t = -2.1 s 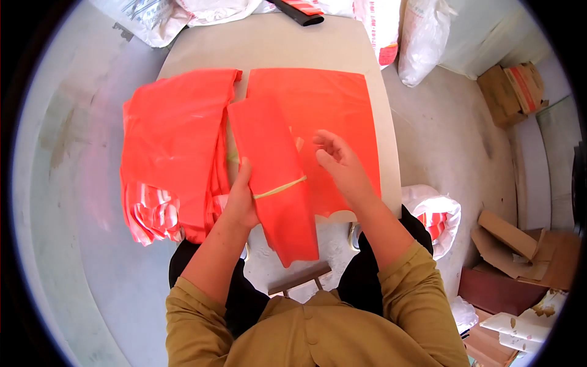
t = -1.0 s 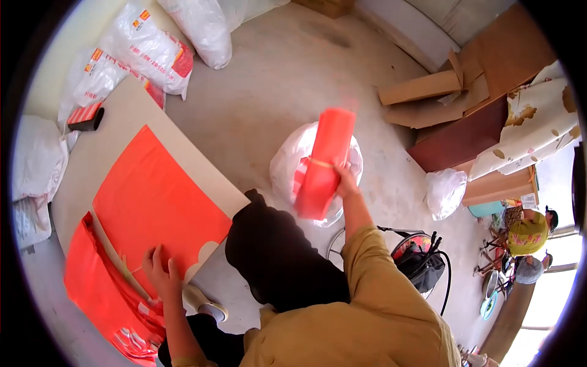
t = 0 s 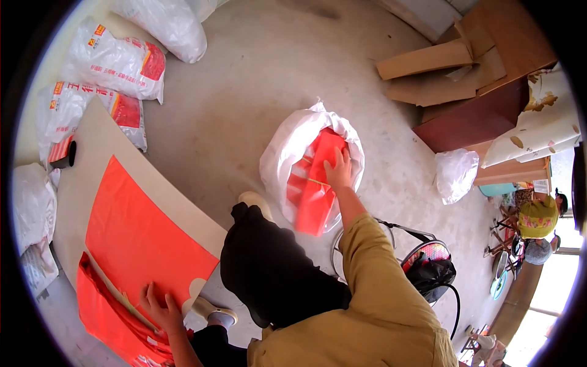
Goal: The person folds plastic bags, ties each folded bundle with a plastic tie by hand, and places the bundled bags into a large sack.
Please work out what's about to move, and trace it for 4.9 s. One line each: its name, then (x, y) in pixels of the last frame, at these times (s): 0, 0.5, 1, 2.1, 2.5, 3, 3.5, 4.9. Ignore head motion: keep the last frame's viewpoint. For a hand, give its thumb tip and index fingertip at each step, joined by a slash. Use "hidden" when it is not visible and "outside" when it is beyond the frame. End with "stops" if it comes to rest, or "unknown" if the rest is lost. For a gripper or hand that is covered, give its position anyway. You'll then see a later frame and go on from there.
tied bundle of red plastic bags: (320, 183) (306, 154) (315, 158) (294, 174) (294, 174) (294, 174) (307, 151) (307, 144)
large white woven sack: (311, 168) (311, 168) (311, 168) (314, 170) (315, 156) (311, 149) stops
right hand: (325, 162)/(339, 147) (329, 147)/(343, 132) (340, 166)/(354, 159) (337, 208)/(345, 205) (346, 186)/(346, 191) (345, 184)/(342, 186) (316, 161)/(328, 147) (289, 176)/(292, 147)

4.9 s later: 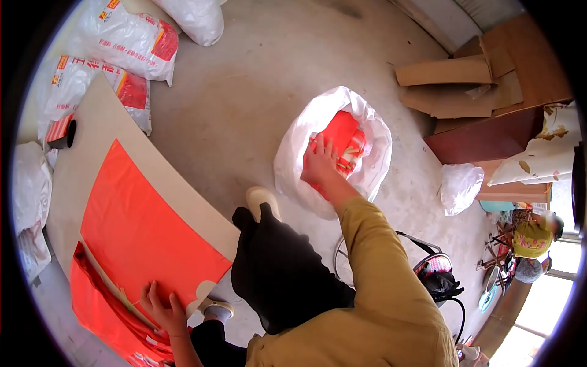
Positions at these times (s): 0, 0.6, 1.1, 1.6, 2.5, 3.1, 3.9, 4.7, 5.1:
large white woven sack: (333, 151) (333, 151) (332, 155) (323, 156) (319, 176) stops
loose red plastic bag: (102, 310) (102, 310) (102, 310) (102, 310) (102, 310) (120, 314) (113, 311) (109, 310) (109, 303)
left hand: (169, 294)/(153, 283) (170, 295)/(153, 283) (171, 294)/(155, 283) (171, 294)/(155, 286) (156, 326)/(144, 318) (134, 362)/(130, 356) (125, 347)/(121, 337) (131, 353)/(115, 349) (127, 352)/(118, 346)
right hand: (304, 176)/(309, 146) (311, 176)/(315, 150) (280, 173)/(296, 151) (261, 172)/(273, 137) (211, 219)/(197, 192) (182, 332)/(169, 328) (152, 339)/(141, 322) (133, 332)/(121, 322) (134, 325)/(118, 311)

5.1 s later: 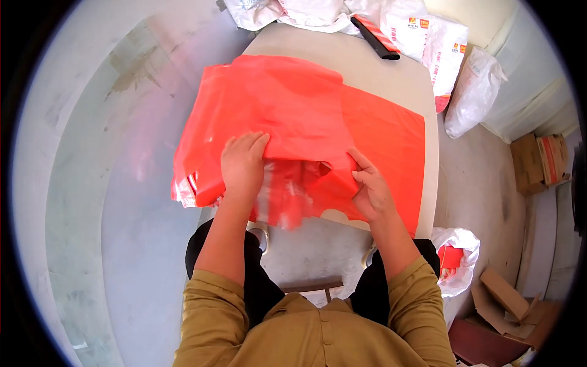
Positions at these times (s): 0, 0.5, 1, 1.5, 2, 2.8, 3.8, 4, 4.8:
loose red plastic bag: (280, 119) (300, 122) (337, 138) (346, 139) (429, 152) (374, 159) (375, 165) stops
left hand: (258, 150)/(265, 136) (292, 152)/(300, 138) (344, 172)/(352, 155) (353, 173)/(361, 159) (392, 189)/(403, 170) (371, 192)/(379, 198) (336, 180)/(336, 154) (335, 187)/(330, 155) (329, 204)/(332, 170)
right hand: (353, 172)/(347, 150) (388, 167)/(379, 149) (416, 165)/(394, 155) (413, 168)/(398, 160) (441, 168)/(439, 148) (424, 175)/(432, 166) (372, 211)/(372, 199) (373, 221)/(368, 210) (373, 222)/(369, 205)

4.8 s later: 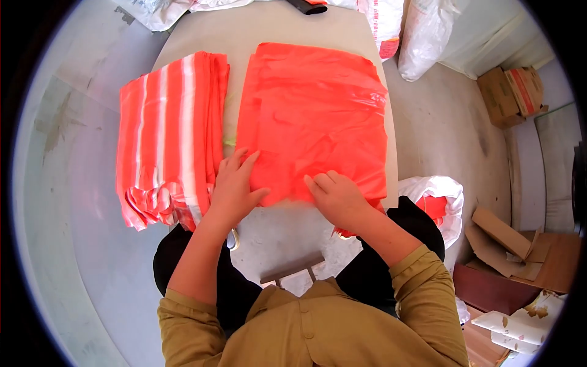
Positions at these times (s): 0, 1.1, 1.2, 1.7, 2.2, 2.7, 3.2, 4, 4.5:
loose red plastic bag: (316, 128) (308, 135) (307, 133) (307, 126) (308, 119) (306, 115) (308, 117) (308, 126) (311, 129)
left hand: (263, 191)/(256, 153) (247, 195)/(248, 180) (252, 197)/(254, 179) (273, 174)/(271, 155) (273, 170)/(266, 137) (271, 171)/(263, 139) (262, 153)/(248, 126) (295, 185)/(301, 158) (308, 214)/(313, 188)
right hand: (320, 198)/(308, 181) (311, 216)/(303, 196) (308, 200)/(303, 180) (303, 147)/(301, 125) (300, 100)/(305, 79) (282, 89)/(288, 66) (356, 77)/(368, 63) (356, 152)/(349, 135) (372, 184)/(382, 159)

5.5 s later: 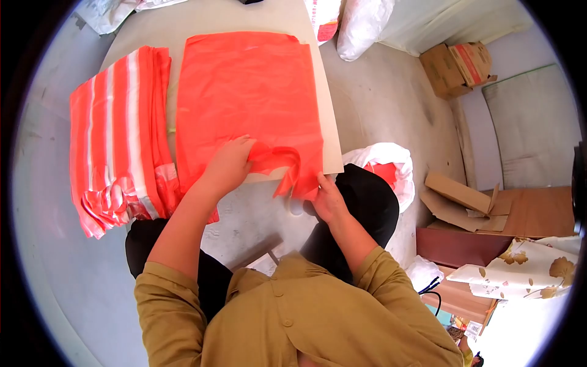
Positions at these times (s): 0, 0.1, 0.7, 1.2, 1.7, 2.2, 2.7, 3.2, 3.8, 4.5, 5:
left hand: (247, 159)/(256, 144) (248, 157)/(254, 142) (250, 153)/(257, 144) (247, 155)/(252, 149) (251, 169)/(258, 156) (263, 200)/(263, 171) (270, 203)/(270, 179) (269, 172)/(254, 138) (256, 161)/(253, 142) (192, 175)/(191, 164) (179, 195)/(188, 178)
right hand: (321, 169)/(313, 160) (322, 167)/(316, 157) (322, 179)/(317, 176) (324, 132)/(318, 123) (321, 164)/(311, 155) (313, 197)/(323, 173) (308, 172)/(299, 157) (269, 127)/(257, 132) (287, 161)/(278, 154) (271, 166)/(260, 158) (279, 177)/(258, 157)

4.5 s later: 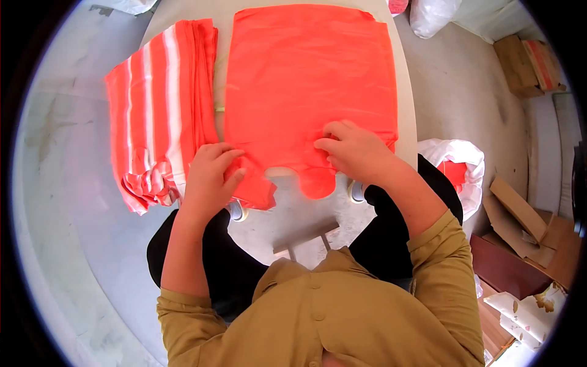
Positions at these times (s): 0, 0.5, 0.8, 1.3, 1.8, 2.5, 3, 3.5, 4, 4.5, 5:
loose red plastic bag: (307, 92) (301, 90) (304, 92) (306, 91) (311, 86) (314, 83) (314, 84) (310, 83) (311, 82) stops
left hand: (239, 164)/(239, 152) (225, 184)/(236, 167) (232, 183)/(251, 163) (243, 183)/(249, 168) (275, 135)/(268, 133) (279, 147)/(275, 134) (286, 145)/(281, 135) (301, 139)/(288, 132) (302, 141)/(296, 121) (306, 152)/(304, 133) (304, 143)/(302, 131)
right hand: (335, 158)/(322, 148) (343, 173)/(320, 148) (344, 174)/(319, 149) (337, 174)/(319, 148) (335, 182)/(323, 148) (330, 164)/(327, 144) (335, 146)/(341, 143) (331, 184)/(320, 172) (322, 165)/(322, 160) (321, 147)/(320, 144) (325, 168)/(318, 157)

